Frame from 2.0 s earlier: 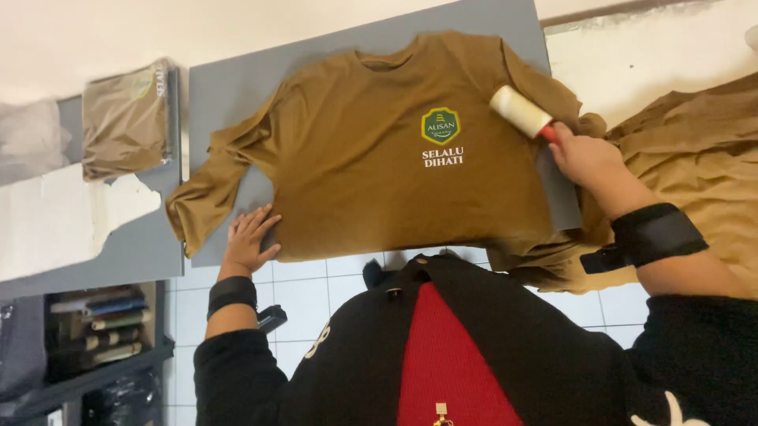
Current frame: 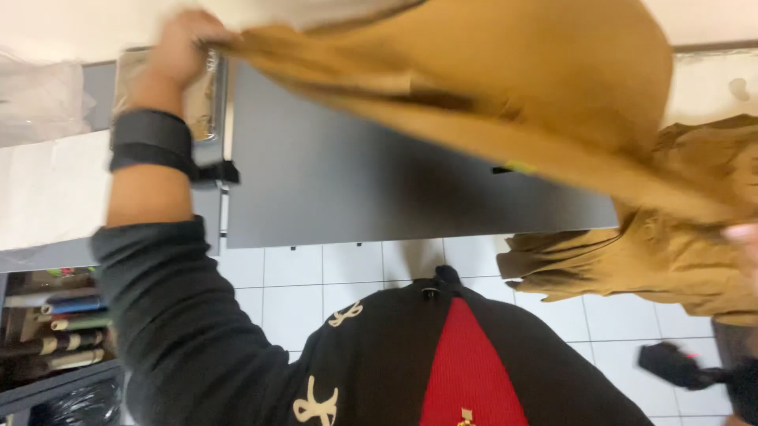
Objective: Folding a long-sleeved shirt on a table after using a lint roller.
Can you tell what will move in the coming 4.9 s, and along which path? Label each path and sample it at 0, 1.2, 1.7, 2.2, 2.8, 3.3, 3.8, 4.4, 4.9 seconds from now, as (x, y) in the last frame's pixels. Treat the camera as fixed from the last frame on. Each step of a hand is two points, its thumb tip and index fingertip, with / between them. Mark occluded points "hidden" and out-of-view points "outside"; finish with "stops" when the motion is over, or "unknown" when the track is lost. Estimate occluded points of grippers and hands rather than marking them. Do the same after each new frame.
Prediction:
brown long-sleeved printed shirt: (497, 83) (445, 154) (423, 178) (400, 172) (412, 154) (407, 147) (407, 143) (395, 155) (393, 164)
lint roller with red handle: hidden (509, 155) (472, 106) (488, 123) (515, 164) (513, 152) (500, 119) (465, 187) (377, 208)
left hand: (212, 36)/(231, 40) (348, 238)/(356, 237) (324, 255)/(301, 224) (254, 203)/(248, 155) (264, 104)/(288, 79) (283, 143)/(279, 119) (269, 214)/(243, 181) (259, 218)/(243, 192) (264, 211)/(247, 178)
right hand: (738, 242)/(748, 253) (534, 178)/(525, 168) (501, 122)/(490, 112) (514, 152)/(508, 115) (529, 199)/(532, 176) (526, 188)/(542, 151) (518, 153)/(535, 111) (478, 213)/(491, 208) (394, 233)/(402, 207)

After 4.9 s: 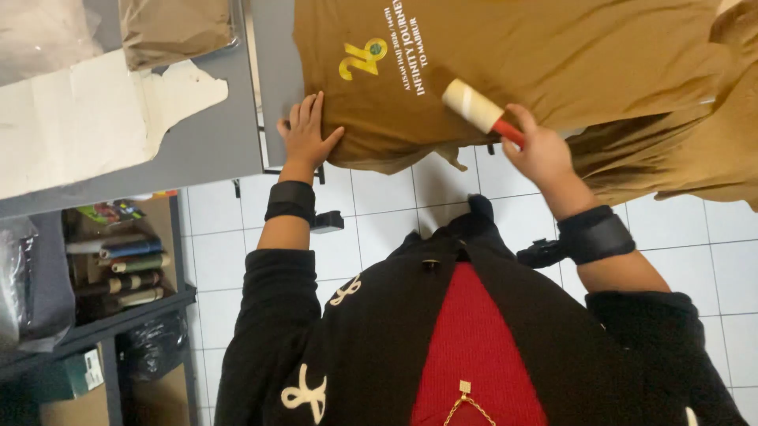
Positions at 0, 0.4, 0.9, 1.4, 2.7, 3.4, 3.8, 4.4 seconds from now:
brown long-sleeved printed shirt: (503, 59) (503, 59) (503, 59) (488, 46) (487, 59) stops
lint roller with red handle: (481, 112) (608, 70) (718, 34) (722, 43) outside outside (593, 18) (595, 43)
left hand: (342, 132)/(319, 94) (345, 133)/(324, 96) (301, 110)/(290, 76) (280, 120)/(273, 92) (306, 134)/(295, 110) (311, 135)/(300, 111) (311, 136)/(299, 110) (314, 135)/(287, 112)
right hand: (503, 141)/(513, 107) (609, 110)/(625, 97) (692, 83)/(712, 87) (664, 97)/(699, 98) outside outside (628, 52)/(626, 39) (618, 82)/(631, 68)

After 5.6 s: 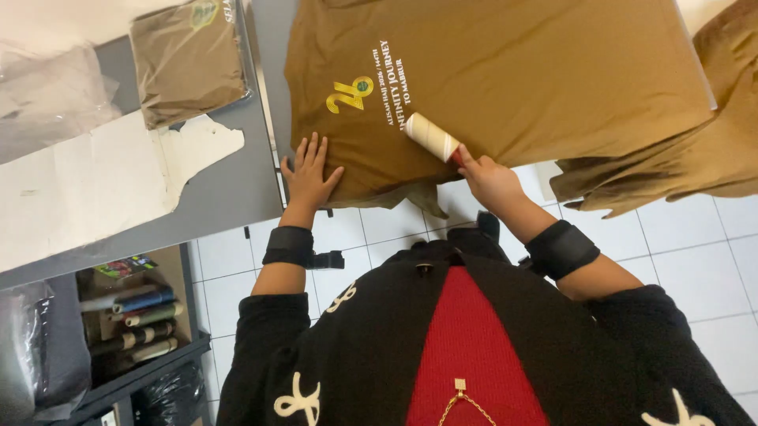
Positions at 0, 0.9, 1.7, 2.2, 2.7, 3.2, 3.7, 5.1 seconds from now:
lint roller with red handle: (438, 142) (572, 98) (639, 91) (415, 160) (429, 110) (515, 51) (455, 70) (635, 46)
left hand: (341, 172)/(324, 141) (342, 172)/(324, 141) (339, 167)/(321, 137) (340, 171)/(313, 133) (342, 170)/(309, 131) (340, 171)/(308, 132) (349, 163)/(319, 122) (332, 183)/(311, 146)
right hand: (461, 174)/(461, 147) (570, 136)/(589, 128) (626, 127)/(651, 117) (447, 181)/(443, 161) (444, 150)/(452, 126) (506, 102)/(526, 73) (481, 104)/(487, 83) (673, 45)/(690, 33)

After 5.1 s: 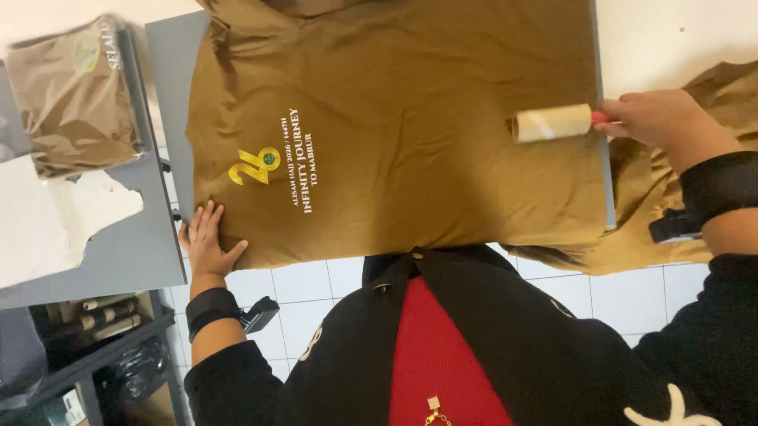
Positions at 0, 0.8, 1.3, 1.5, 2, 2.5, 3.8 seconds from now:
lint roller with red handle: (561, 122) (479, 210) (411, 172) (291, 230) (249, 178) (336, 84) (439, 5)
left hand: (248, 244)/(223, 207) (243, 243)/(214, 208) (227, 229)/(194, 194) (228, 229)/(189, 192) (224, 237)/(176, 195) (221, 234)/(175, 196) (212, 228)/(182, 195)
right hand: (595, 131)/(614, 117) (495, 242)/(514, 246) (414, 214)/(430, 213) (326, 246)/(322, 226) (280, 210)/(288, 185) (343, 128)/(364, 105) (457, 48)/(476, 31)

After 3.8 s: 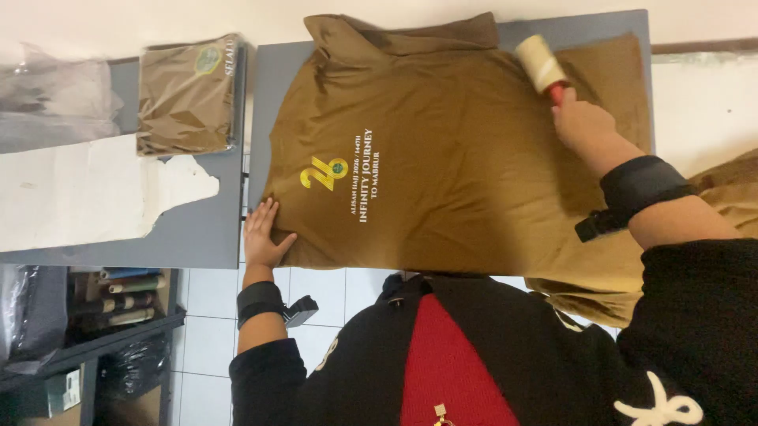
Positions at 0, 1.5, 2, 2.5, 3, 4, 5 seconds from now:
brown long-sleeved printed shirt: (456, 160) (456, 160) (456, 160) (456, 160) (482, 181) (493, 174) (447, 161)
lint roller with red handle: (544, 70) (665, 239) (693, 208) (742, 151) stops
left hand: (295, 236)/(277, 202) (289, 230)/(269, 198) (293, 236)/(275, 202) (297, 244)/(275, 205) (301, 123)/(293, 117) (289, 55)/(287, 48) (309, 261)/(284, 210)
right hand: (556, 108)/(574, 96) (660, 287)/(677, 288) unknown

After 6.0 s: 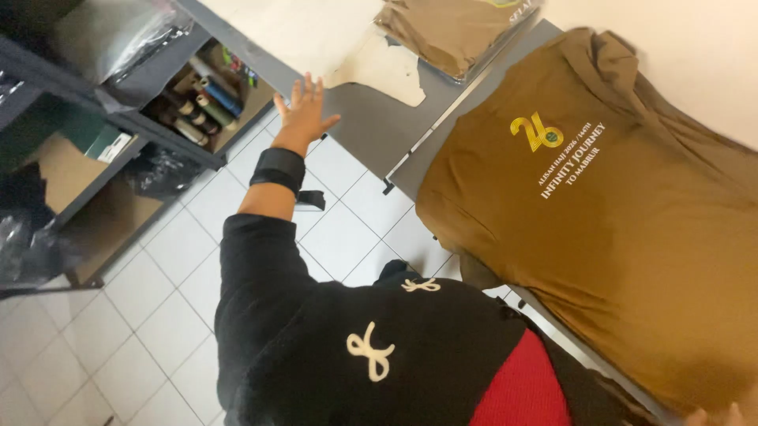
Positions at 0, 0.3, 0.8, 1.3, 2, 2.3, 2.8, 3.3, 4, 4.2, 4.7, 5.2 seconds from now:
torn white cardboard folding board: (314, 41) (314, 41) (287, 10) (263, 29) (316, 54) (420, 62) (565, 142) (537, 153) (547, 155) (548, 151) (554, 145) (554, 145)
left hand: (339, 121)/(320, 76) (313, 89)/(314, 64) (319, 86)/(319, 69) (281, 83)/(285, 75) (314, 106)/(324, 95) (281, 91)/(292, 72) (378, 91)/(396, 77) (388, 102)/(400, 76) (394, 94)/(411, 82) (394, 95)/(412, 81) (413, 99)/(418, 69) (412, 98)/(416, 71)
right hand: (692, 399)/(718, 389) (661, 376)/(695, 371) (538, 337)/(569, 320) (469, 230)/(484, 207) (345, 116)/(342, 83) (427, 135)/(431, 109) (620, 252)/(672, 239) (555, 249)/(603, 246) (571, 253)/(605, 242) (576, 256)/(608, 242) (584, 257)/(605, 240) (581, 260)/(602, 241)

